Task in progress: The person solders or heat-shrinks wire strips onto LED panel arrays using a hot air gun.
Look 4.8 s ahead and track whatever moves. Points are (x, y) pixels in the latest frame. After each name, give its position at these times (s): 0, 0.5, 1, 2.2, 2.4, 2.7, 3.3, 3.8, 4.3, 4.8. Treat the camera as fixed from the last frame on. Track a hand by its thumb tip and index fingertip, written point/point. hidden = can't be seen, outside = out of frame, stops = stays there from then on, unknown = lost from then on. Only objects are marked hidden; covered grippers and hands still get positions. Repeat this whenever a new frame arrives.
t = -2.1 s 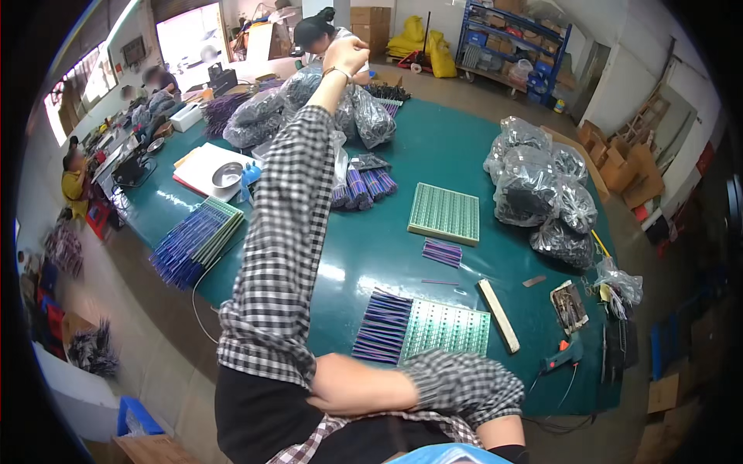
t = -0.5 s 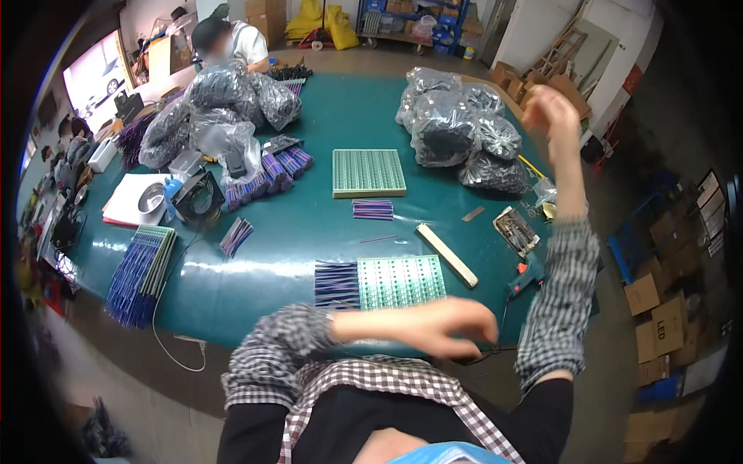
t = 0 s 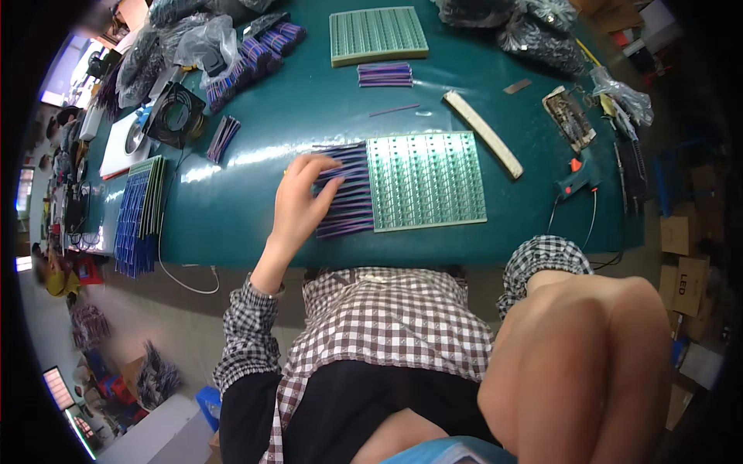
teal soldering gun with orange trigger: (584, 173) (584, 173) (584, 173) (584, 173) (584, 173) (592, 185) (706, 242) hidden (611, 221) (546, 212)
left hand: (342, 180)/(341, 165) (380, 167)/(374, 135) (378, 176)/(374, 150) (385, 252)/(414, 203) (386, 248)/(416, 199) (389, 238)/(412, 193) (165, 304)/(284, 325) (377, 87)/(385, 77) (383, 76)/(383, 73) (362, 143)/(368, 134)
right hand: (611, 444)/(548, 410) (466, 173)/(422, 147) (494, 164)/(500, 141) (480, 194)/(487, 182) (525, 189)/(534, 181) (570, 186)/(583, 212) (701, 234)/(704, 225) unknown

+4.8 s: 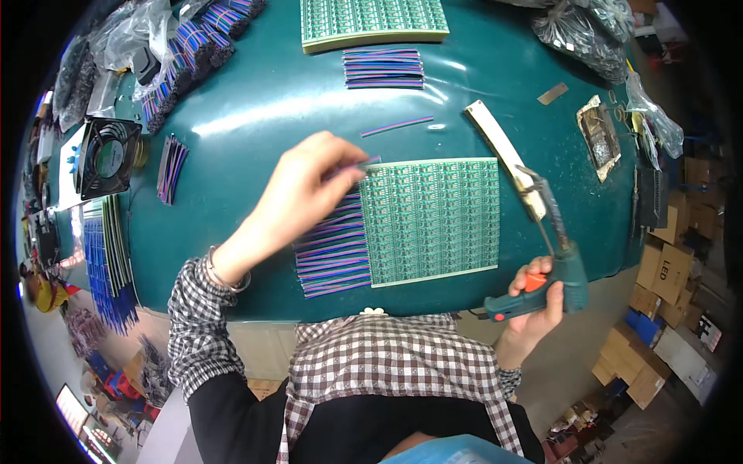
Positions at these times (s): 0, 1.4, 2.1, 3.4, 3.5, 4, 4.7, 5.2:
teal soldering gun with orange trigger: (567, 278) (510, 258) (490, 268) (481, 276) (481, 276) (479, 277) (485, 278) (485, 280)
left hand: (353, 169)/(361, 155) (361, 194)/(379, 172) (365, 197)/(386, 173) (372, 200)/(388, 175) stops
right hand: (559, 285)/(542, 265) (491, 278)/(487, 247) (464, 287)/(468, 255) (437, 297)/(459, 266) (437, 298)/(458, 268) (437, 297)/(454, 271) (447, 299)/(462, 268) (445, 300)/(460, 271)

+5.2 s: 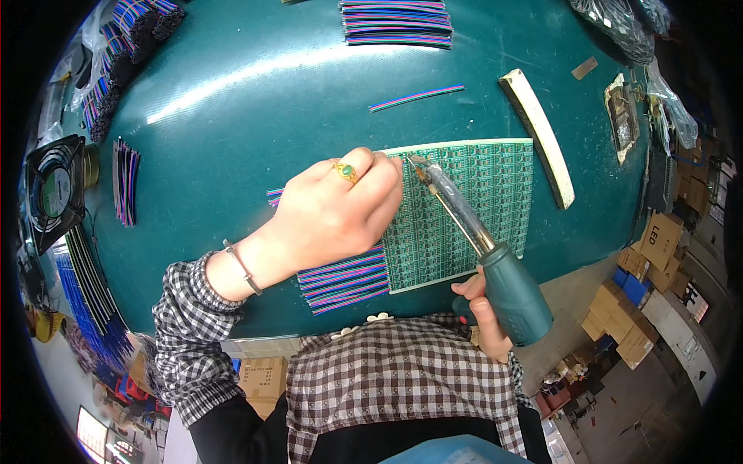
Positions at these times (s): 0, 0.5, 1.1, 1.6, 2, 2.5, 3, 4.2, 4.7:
right hand: (462, 302)/(476, 265) (455, 301)/(470, 271) (456, 301)/(471, 273) (461, 302)/(482, 261) (459, 305)/(478, 269) (458, 303)/(474, 267) (453, 302)/(471, 270) (454, 306)/(468, 277) (458, 306)/(472, 280)

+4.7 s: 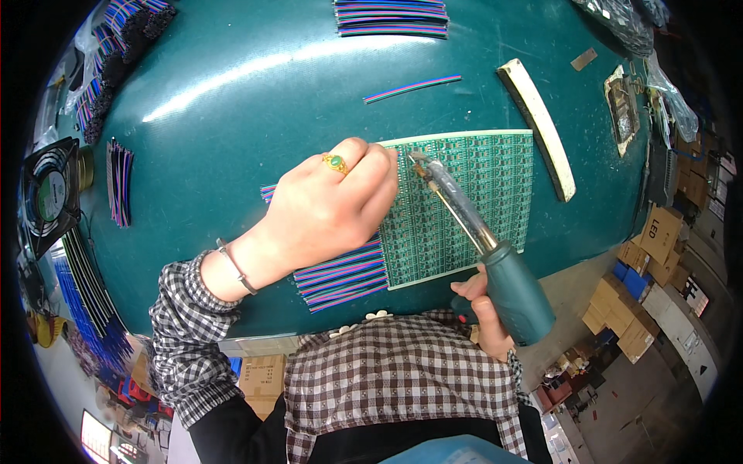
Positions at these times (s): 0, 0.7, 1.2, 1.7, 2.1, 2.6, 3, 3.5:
teal soldering gun with orange trigger: (515, 290) (562, 275) (563, 281) (534, 280) (523, 294) (519, 291) (514, 288) (509, 283)
multicolored ribbon wire strip: (412, 87) (412, 87) (408, 89) (331, 166) (330, 169) (331, 169) (333, 168) hidden
left hand: (371, 183)/(384, 162) (393, 133)/(416, 111) (386, 103)/(394, 90) (364, 195)/(391, 163) (363, 196)/(386, 164) stops
right hand: (459, 301)/(472, 274) (538, 283)/(526, 244) (541, 289)/(527, 251) (507, 292)/(500, 248) (482, 304)/(480, 277) (473, 303)/(482, 259) (470, 298)/(478, 257) (455, 293)/(475, 263)

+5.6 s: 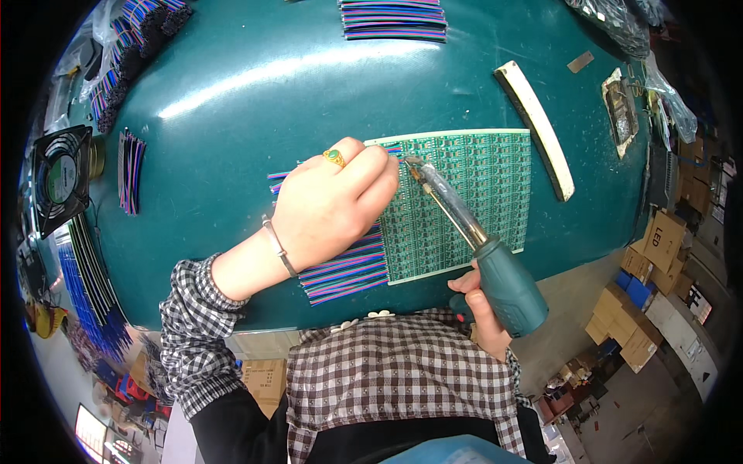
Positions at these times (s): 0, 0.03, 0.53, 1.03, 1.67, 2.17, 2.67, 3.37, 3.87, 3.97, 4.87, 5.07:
teal soldering gun with orange trigger: (509, 284) (508, 284) (514, 288) (516, 289) (512, 288) (509, 287) (514, 290) (509, 289) (514, 290) (513, 290) (530, 285) (536, 282)
left hand: (368, 187)/(391, 165) (368, 187)/(391, 165) (367, 188)/(389, 165) (366, 193)/(390, 165) (367, 196)/(391, 167) (370, 195)/(393, 166) (373, 194)/(387, 173) (376, 193)/(386, 175) (376, 194)/(382, 180) (375, 193)/(381, 179) (364, 189)/(393, 160) (352, 186)/(384, 149)
right hand: (457, 294)/(474, 263) (461, 294)/(474, 259) (469, 295)/(480, 255) (468, 296)/(479, 258) (467, 296)/(475, 257) (465, 295)/(474, 257) (467, 299)/(479, 259) (464, 299)/(475, 260) (467, 299)/(477, 259) (467, 299)/(477, 260) (490, 294)/(491, 253) (498, 291)/(494, 256)

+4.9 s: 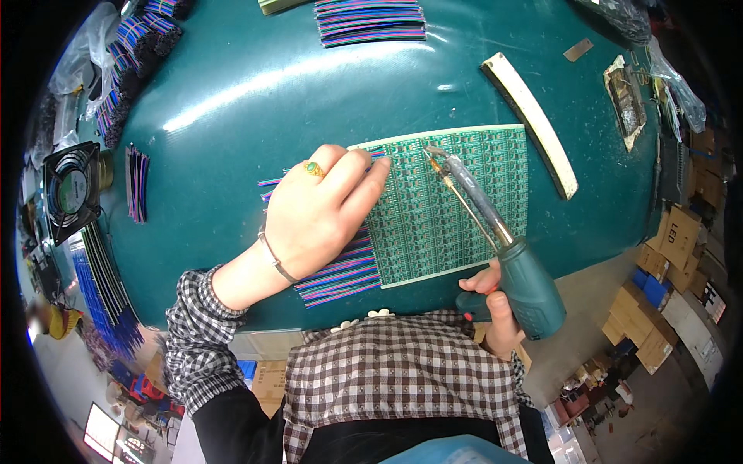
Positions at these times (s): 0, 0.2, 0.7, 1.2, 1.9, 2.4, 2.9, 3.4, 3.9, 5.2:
teal soldering gun with orange trigger: (531, 288) (537, 284) (555, 288) (558, 283) (552, 291) (548, 294) (545, 293) (541, 292) (526, 298) (507, 293)
multicolored ribbon wire strip: hidden hidden hidden (378, 77) (387, 95) (385, 92) (388, 97) (358, 140) (329, 187) (330, 187)
multicolored ribbon wire strip: hidden hidden hidden (376, 72) (387, 93) (384, 88) (387, 92) (353, 98) stops
left hand: (357, 192)/(384, 162) (342, 190)/(369, 152) (334, 51)/(329, 43) (369, 82)/(363, 70) (374, 90)/(367, 80) (371, 83)/(364, 77) (370, 82)/(361, 76) (352, 179)/(374, 151) (362, 207)/(385, 171) (364, 207)/(384, 177)
right hand: (487, 297)/(491, 254) (496, 294)/(494, 257) (523, 296)/(514, 268) (530, 290)/(522, 259) (523, 298)/(514, 266) (517, 299)/(507, 271) (514, 299)/(509, 267) (507, 300)/(503, 265) (486, 306)/(487, 266) (460, 302)/(471, 266)

